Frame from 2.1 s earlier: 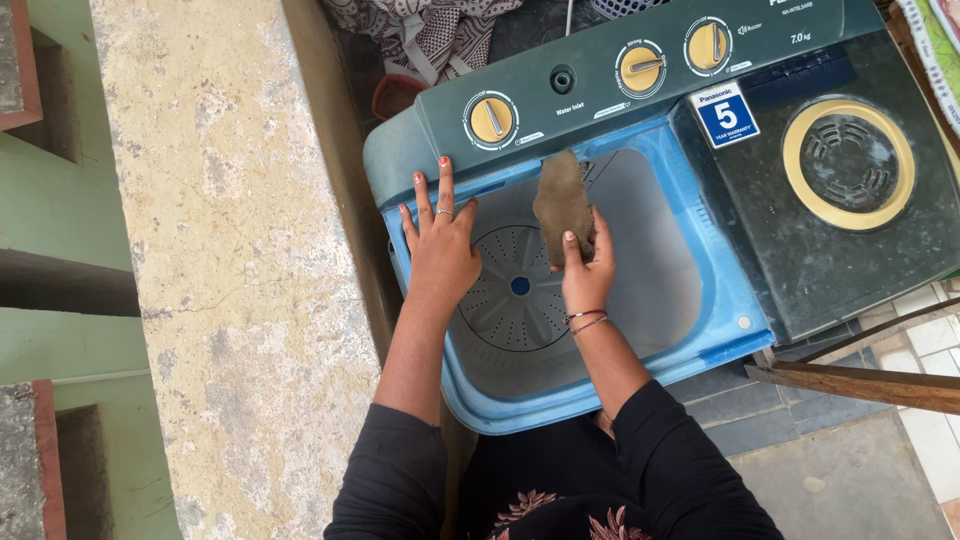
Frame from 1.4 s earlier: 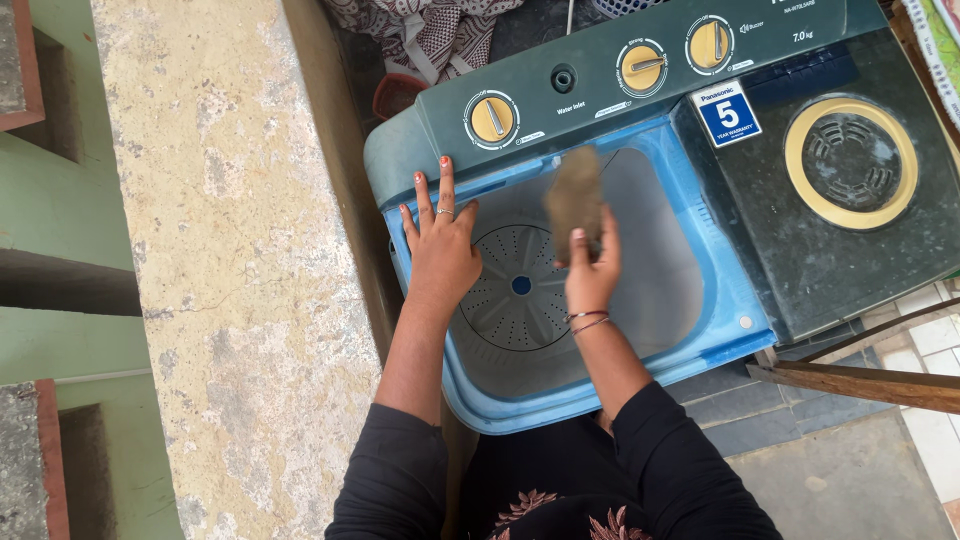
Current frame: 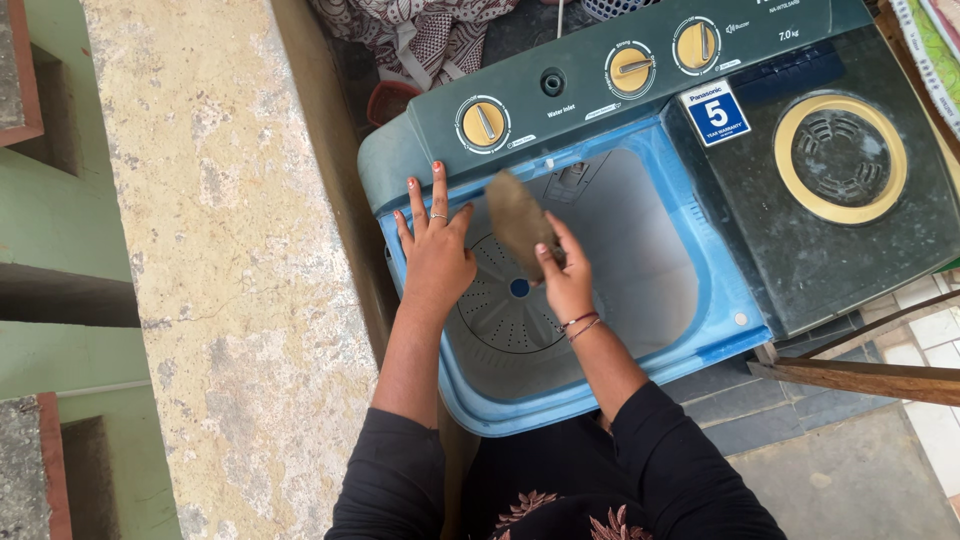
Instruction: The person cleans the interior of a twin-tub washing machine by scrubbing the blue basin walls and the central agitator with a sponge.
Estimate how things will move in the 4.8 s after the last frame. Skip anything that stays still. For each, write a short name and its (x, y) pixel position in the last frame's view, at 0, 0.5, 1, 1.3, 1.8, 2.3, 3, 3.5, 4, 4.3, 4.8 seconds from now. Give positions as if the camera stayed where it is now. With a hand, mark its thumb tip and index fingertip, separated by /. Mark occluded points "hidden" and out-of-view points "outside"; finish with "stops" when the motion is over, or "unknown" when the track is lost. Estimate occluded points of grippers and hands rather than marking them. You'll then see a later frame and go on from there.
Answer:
worn brown sponge: (519, 222) (552, 210) (509, 229) (481, 282) (490, 242) (494, 237) (507, 224) (552, 207) (512, 225) (489, 263) (574, 205)
right hand: (537, 246)/(548, 214) (557, 236)/(573, 208) (521, 254)/(527, 221) (491, 289)/(479, 259) (510, 265)/(505, 230) (517, 258)/(513, 225) (526, 248)/(529, 214) (559, 237)/(579, 208) (522, 253)/(533, 217) (496, 278)/(494, 242) (580, 229)/(598, 204)

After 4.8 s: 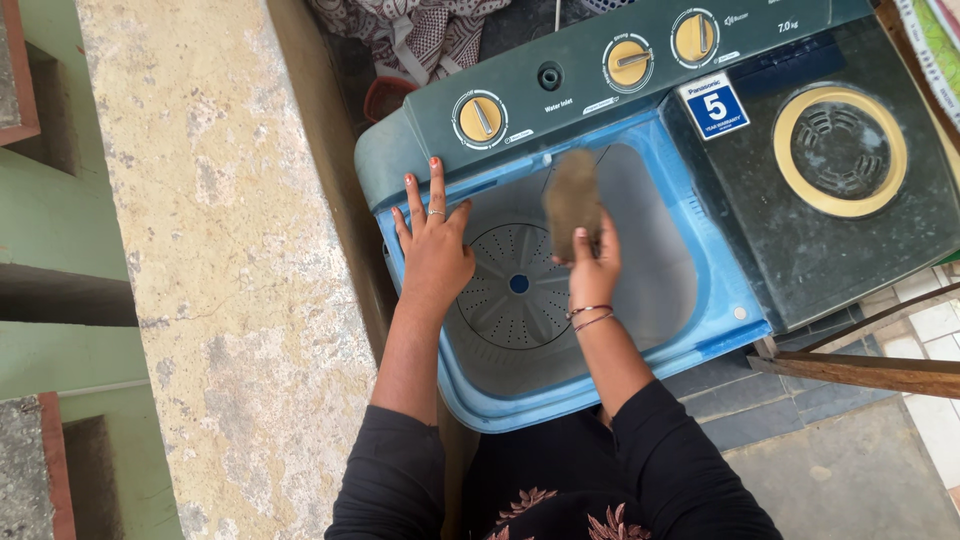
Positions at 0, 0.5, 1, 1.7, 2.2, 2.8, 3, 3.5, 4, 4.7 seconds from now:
worn brown sponge: (573, 202) (552, 210) (488, 293) (644, 175) (546, 191) (470, 291) (479, 255) (554, 210) (538, 213) (539, 204)
left hand: (452, 252)/(469, 205) (457, 258)/(471, 211) (461, 259)/(471, 212) (458, 262)/(472, 215) (448, 257)/(445, 175) (445, 255)/(453, 200) (440, 252)/(454, 207) (444, 256)/(460, 210) stops
right hand: (579, 227)/(597, 201) (556, 236)/(573, 203) (498, 296)/(488, 265) (647, 188)/(675, 158) (543, 210)/(562, 179) (467, 285)/(457, 254) (486, 259)/(483, 227) (579, 228)/(600, 203) (517, 241)/(566, 199) (540, 254)/(529, 211)

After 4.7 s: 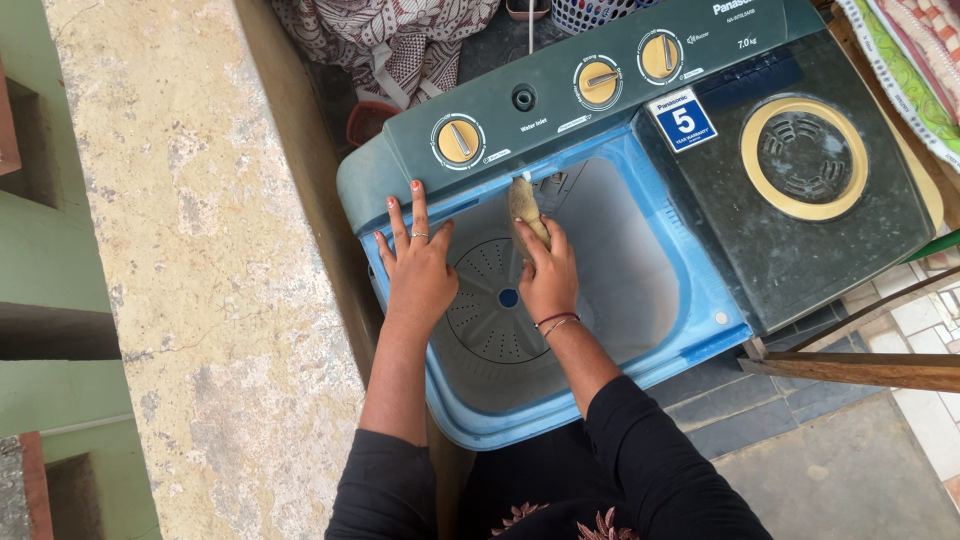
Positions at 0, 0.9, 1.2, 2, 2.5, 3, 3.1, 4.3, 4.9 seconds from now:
worn brown sponge: (526, 214) (533, 203) (533, 205) (558, 208) (558, 178) (552, 188) (553, 189) (483, 278) (541, 217)
right hand: (530, 263)/(517, 221) (543, 252)/(532, 209) (545, 257)/(530, 212) (559, 250)/(561, 204) (556, 223)/(553, 184) (560, 236)/(546, 196) (560, 239)/(545, 199) (491, 295)/(480, 253) (541, 225)/(555, 199)

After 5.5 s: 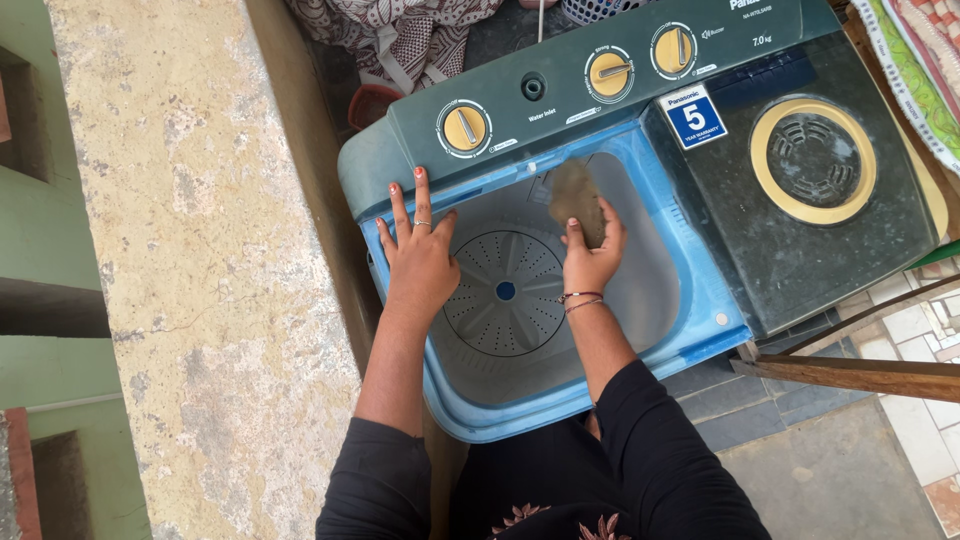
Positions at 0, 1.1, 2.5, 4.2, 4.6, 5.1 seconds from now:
worn brown sponge: (576, 201) (562, 206) (545, 214) (579, 211) (588, 198) (557, 204)
right hand: (572, 220)/(596, 197) (564, 218)/(581, 198) (552, 217)/(564, 199) (585, 218)/(621, 213) (610, 212)/(620, 218) (557, 224)/(593, 192)

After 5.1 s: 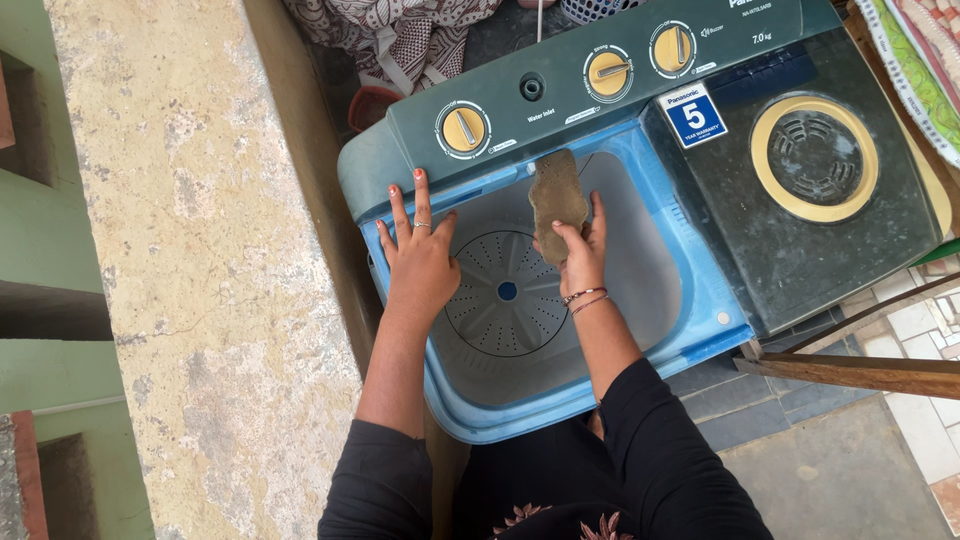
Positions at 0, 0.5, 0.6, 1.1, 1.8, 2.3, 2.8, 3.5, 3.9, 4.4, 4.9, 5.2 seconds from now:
worn brown sponge: (558, 204) (557, 209) (557, 209) (558, 209) (572, 206) (540, 197) (536, 205) (537, 207) (540, 191) (531, 198) (525, 220) (514, 251)
right hand: (558, 224)/(594, 192) (555, 219)/(579, 186) (555, 219)/(579, 186) (560, 219)/(579, 188) (572, 212)/(595, 185) (541, 225)/(552, 188) (540, 238)/(532, 199) (535, 232)/(535, 197) (536, 223)/(537, 189) (536, 239)/(520, 203) (533, 254)/(538, 202) (517, 251)/(548, 197)

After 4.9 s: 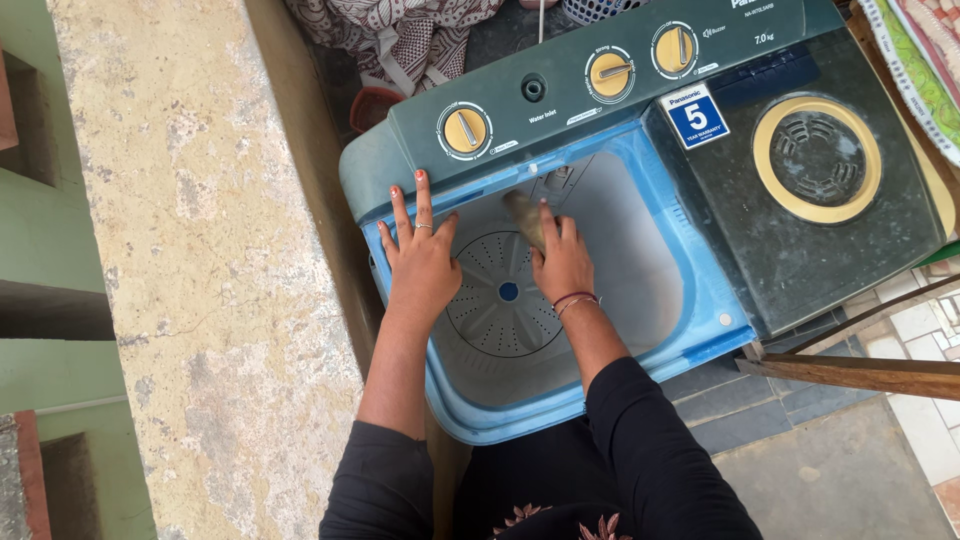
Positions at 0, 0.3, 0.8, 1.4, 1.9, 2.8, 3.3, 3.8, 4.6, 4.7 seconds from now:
worn brown sponge: (528, 219) (517, 250) (513, 237) (500, 233) (501, 236) (508, 237) (577, 205) (619, 170) (483, 220) (467, 244)
left hand: (437, 264)/(456, 221) (441, 258)/(458, 215) (503, 268)/(479, 228) (494, 265)/(469, 217) (498, 263)/(473, 219) (490, 251)/(481, 254) (462, 231)/(462, 202) (437, 245)/(421, 186) (426, 248)/(424, 184) (429, 250)/(423, 186)
right hand: (535, 254)/(541, 202) (519, 250)/(551, 196) (531, 230)/(546, 204) (528, 223)/(521, 227) (521, 240)/(512, 223) (528, 249)/(514, 221) (574, 208)/(588, 198) (591, 189)/(645, 146) (478, 261)/(478, 204) (471, 280)/(461, 222)

